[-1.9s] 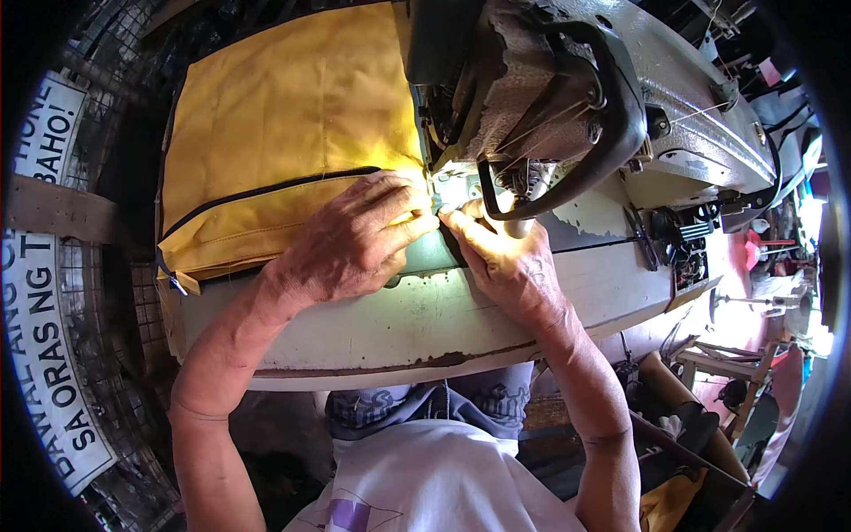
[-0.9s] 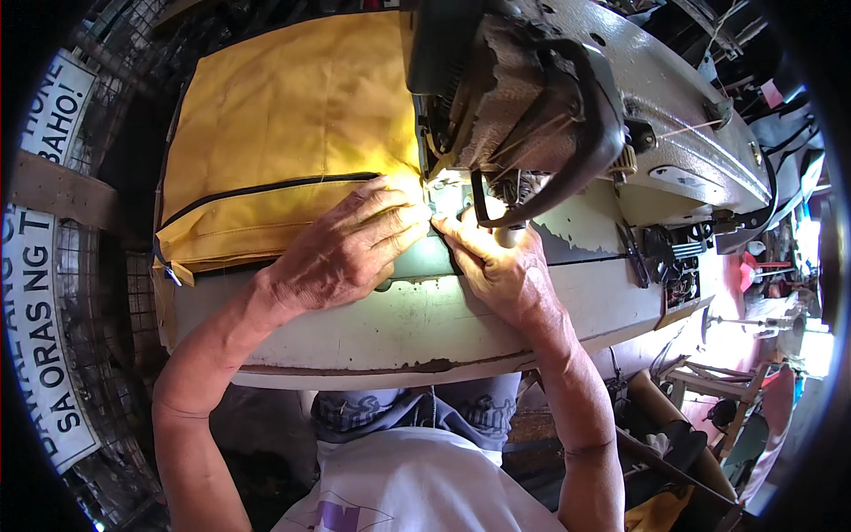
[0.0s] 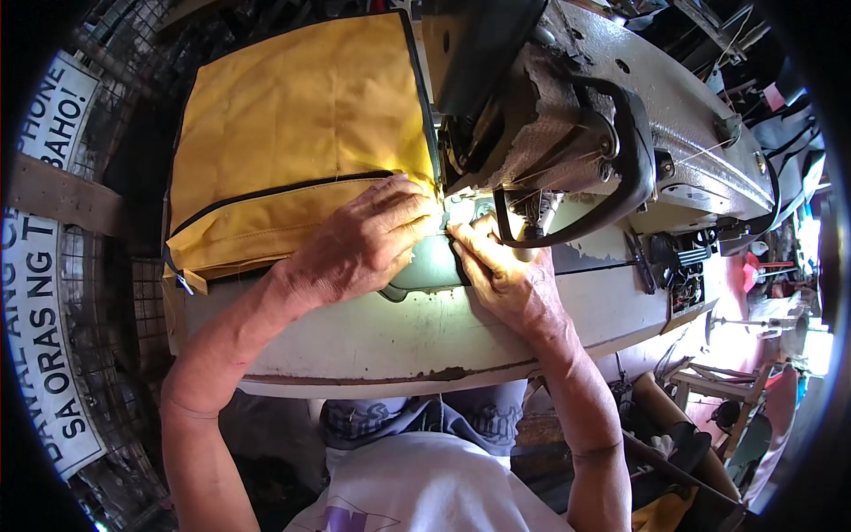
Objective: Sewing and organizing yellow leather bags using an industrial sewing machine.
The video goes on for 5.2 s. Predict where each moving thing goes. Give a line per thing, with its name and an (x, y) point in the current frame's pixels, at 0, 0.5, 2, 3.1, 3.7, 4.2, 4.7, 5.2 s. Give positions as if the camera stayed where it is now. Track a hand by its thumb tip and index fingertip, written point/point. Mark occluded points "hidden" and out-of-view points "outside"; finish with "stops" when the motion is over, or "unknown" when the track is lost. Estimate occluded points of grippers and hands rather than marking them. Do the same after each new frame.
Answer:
yellow bag with black trim: (303, 140) (300, 140) (295, 132) (287, 140) (291, 130) (282, 133) (190, 211) (205, 244)
left hand: (410, 247)/(435, 220) (406, 244)/(435, 216) (416, 207)/(430, 194) (418, 229)/(435, 210) (413, 205)/(430, 190) (413, 208)/(435, 166) (285, 212)/(315, 180) (375, 259)/(369, 258)
right hand: (466, 253)/(455, 227) (467, 248)/(458, 222) (660, 268)/(678, 252) (784, 182)/(787, 174) (766, 164)/(761, 155) (746, 229)/(761, 213) (749, 156)/(755, 141) (639, 269)/(649, 244)

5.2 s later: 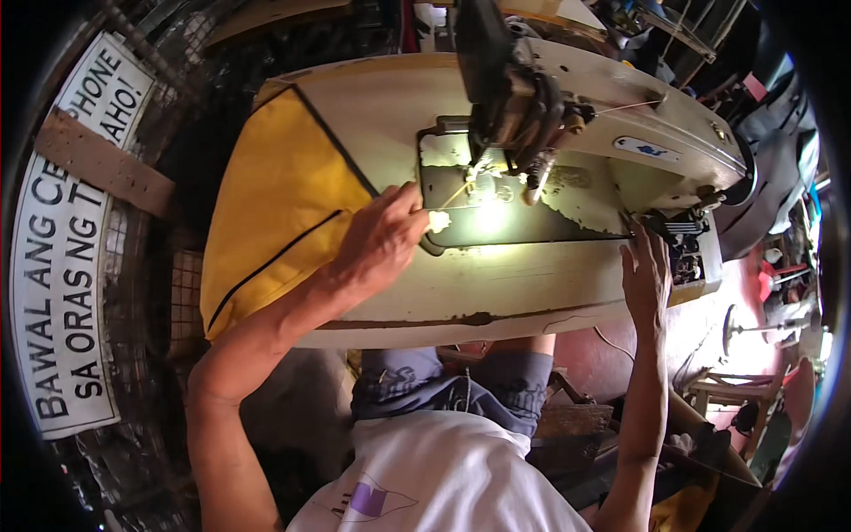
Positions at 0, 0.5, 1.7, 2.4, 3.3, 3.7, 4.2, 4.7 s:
yellow bag with black trim: (282, 206) (289, 216) (290, 216) (298, 219) (323, 221) (324, 219) (322, 220) (355, 213)
dark thread snips: (633, 233) (489, 261) (433, 231) (449, 227) (479, 250) (474, 244) (514, 246) (483, 258)
left hand: (420, 227)/(416, 225) (442, 207)/(433, 210) (405, 178)/(408, 174) (375, 229)/(378, 212) (428, 248)/(433, 231) (427, 249)/(430, 232) (425, 250)/(430, 230) (364, 221)/(377, 204)
right hand: (637, 245)/(643, 222) (513, 260)/(505, 245) (433, 245)/(447, 229) (438, 232)/(456, 219) (471, 252)/(488, 240) (467, 249)/(483, 241) (495, 246)/(511, 236) (471, 262)/(484, 241)

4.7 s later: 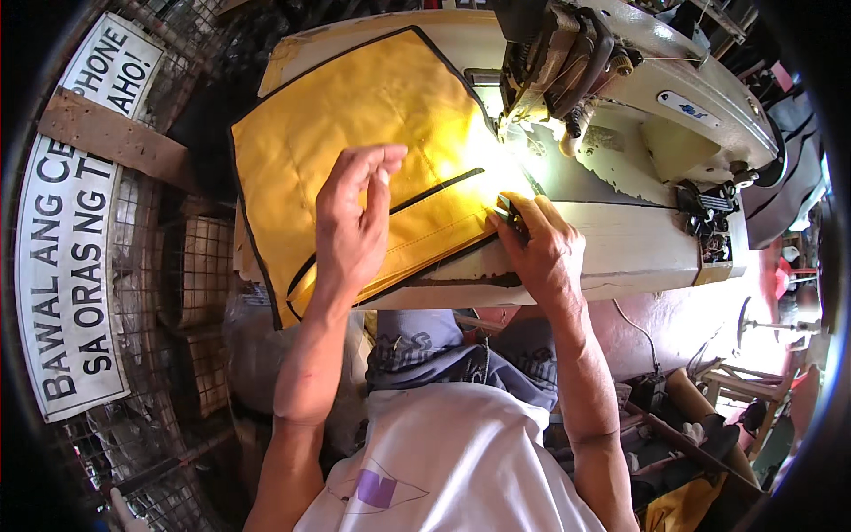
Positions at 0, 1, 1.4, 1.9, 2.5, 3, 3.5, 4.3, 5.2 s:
yellow bag with black trim: (372, 166) (360, 160) (360, 160) (360, 160) (347, 173) (344, 186) (337, 189) stops
dark thread snips: (511, 215) (502, 190) (478, 182) (466, 186) (454, 198) (482, 280) (470, 287) (341, 275) (358, 298)
left hand: (382, 171)/(397, 152) (435, 176)/(435, 150) (425, 168)/(425, 160) (423, 167)/(427, 157) (313, 286)/(305, 267) (324, 277)/(319, 264) (326, 249)/(324, 257) (308, 266)/(320, 275) (315, 265)/(319, 275)
right hand: (497, 220)/(512, 198) (487, 194)/(498, 170) (468, 192)/(477, 173) (455, 193)/(461, 177) (433, 231)/(444, 176) (506, 286)/(484, 235) (479, 297)/(472, 236) (341, 281)/(345, 258) (357, 305)/(360, 289)

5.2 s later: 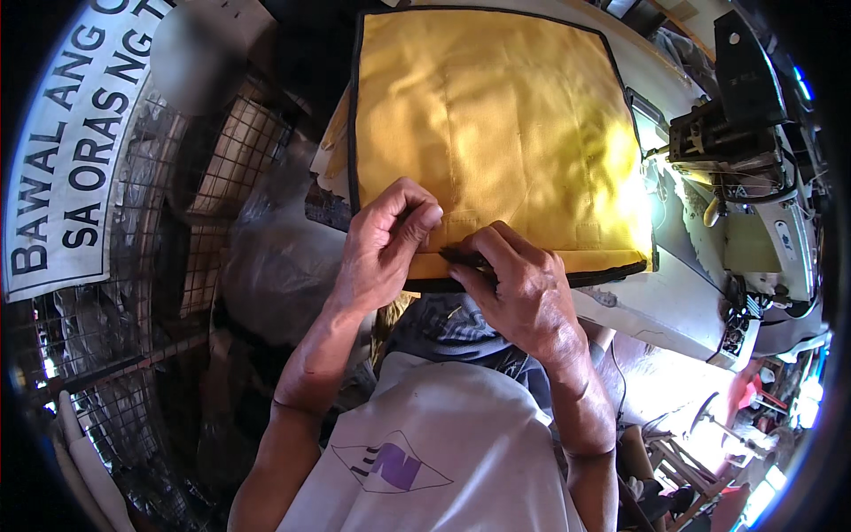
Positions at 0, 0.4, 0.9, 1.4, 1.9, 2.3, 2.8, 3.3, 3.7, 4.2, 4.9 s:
yellow bag with black trim: (492, 140) (491, 142) (527, 157) (543, 158) (553, 167) (567, 173) (570, 169) (572, 173) (533, 178) (520, 175) (475, 149)
dark thread snips: (468, 262) (566, 271) (612, 286) (602, 291) (621, 290) (620, 285) (617, 279) (618, 276) (625, 282) (626, 281) (496, 259)
left hand: (438, 207)/(433, 220) (240, 198)/(238, 193) (536, 293)/(554, 235) (572, 314)/(572, 314) (592, 261)/(592, 254) (591, 265)/(591, 264) (603, 254)/(595, 247) (592, 243)/(581, 252) (396, 372)/(441, 319) (400, 262)/(402, 260) (366, 273)/(377, 271)
right hand: (463, 269)/(475, 254) (536, 275)/(565, 231) (588, 283)/(622, 246) (585, 292)/(626, 255) (609, 292)/(627, 261) (627, 290)/(629, 263) (608, 290)/(623, 271) (610, 285)/(624, 267) (611, 281)/(626, 262) (609, 277)/(627, 257) (483, 264)/(495, 221)

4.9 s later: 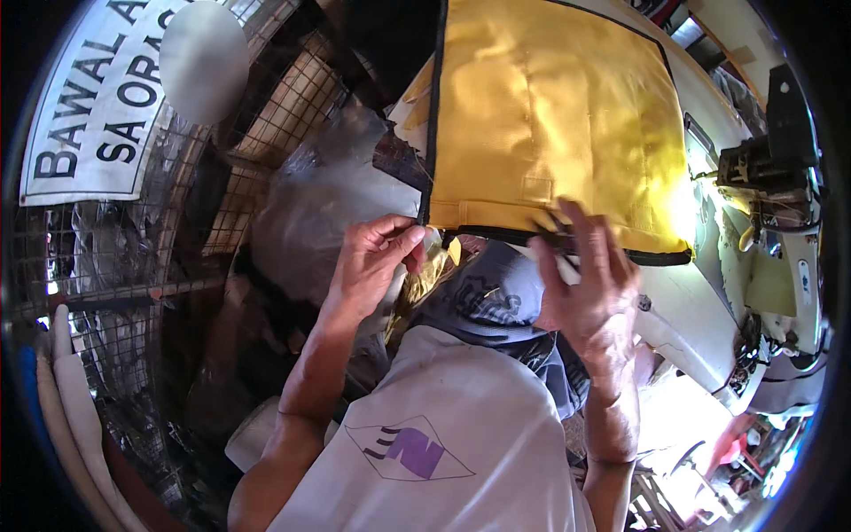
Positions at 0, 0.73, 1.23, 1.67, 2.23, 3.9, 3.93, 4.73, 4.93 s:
yellow bag with black trim: (552, 133) (536, 117) (549, 123) (550, 132) (563, 121) (571, 101) (573, 100) (556, 87) (567, 94)
dark thread snips: (558, 237) (431, 247) (628, 220) (717, 287) (717, 301) (717, 307) (721, 306) (716, 322) (716, 322)
left hand: (421, 231)/(432, 233) (419, 261)/(430, 256) (414, 186)/(425, 172) (424, 288)/(407, 280) (531, 257)/(554, 211) (552, 201)/(554, 178) (547, 197)/(549, 172) (344, 34)/outside (401, 144)/(445, 116)
right hand: (544, 240)/(566, 199) (467, 260)/(455, 229) (616, 211)/(633, 193) (706, 279)/(722, 271) (713, 293)/(724, 290) (718, 301)/(740, 299) (711, 298)/(736, 294) (746, 201)/(779, 154) (649, 246)/(649, 209)

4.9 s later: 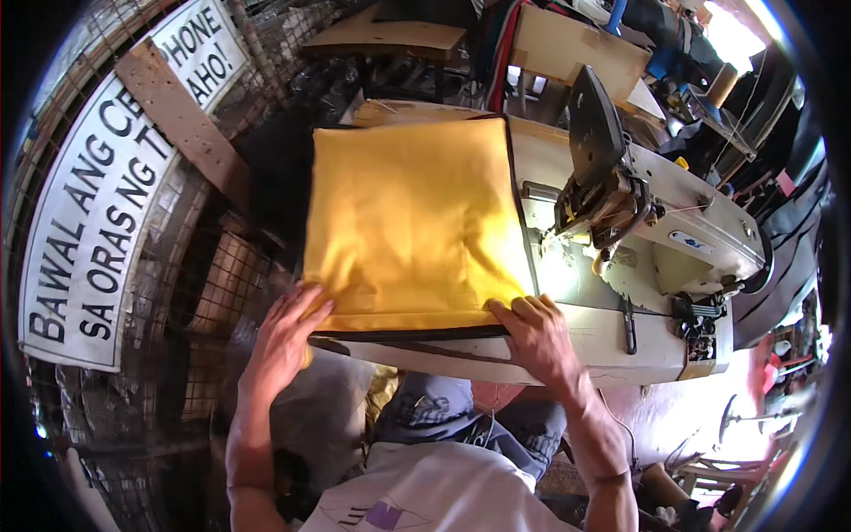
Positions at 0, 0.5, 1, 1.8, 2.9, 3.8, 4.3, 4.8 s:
yellow bag with black trim: (415, 226) (429, 235) (419, 244) (327, 364) (342, 294) (416, 331) (444, 323) (435, 327)
black binding strip: hidden hidden hidden hidden hidden hidden (477, 463) (269, 434)
left hand: (298, 320)/(320, 291) (443, 362)/(456, 289) (409, 366)/(437, 321) (240, 273)/(232, 233) (341, 242)/(335, 214) (382, 262)/(366, 253) (391, 255)/(386, 233) (392, 256)/(397, 218)
right hand: (509, 320)/(492, 295) (495, 367)/(506, 339) (591, 499)/(605, 493) (566, 471)/(575, 465) (537, 506)/(561, 483) (597, 475)/(594, 465) (460, 476)/(448, 460) (456, 418)/(443, 397)

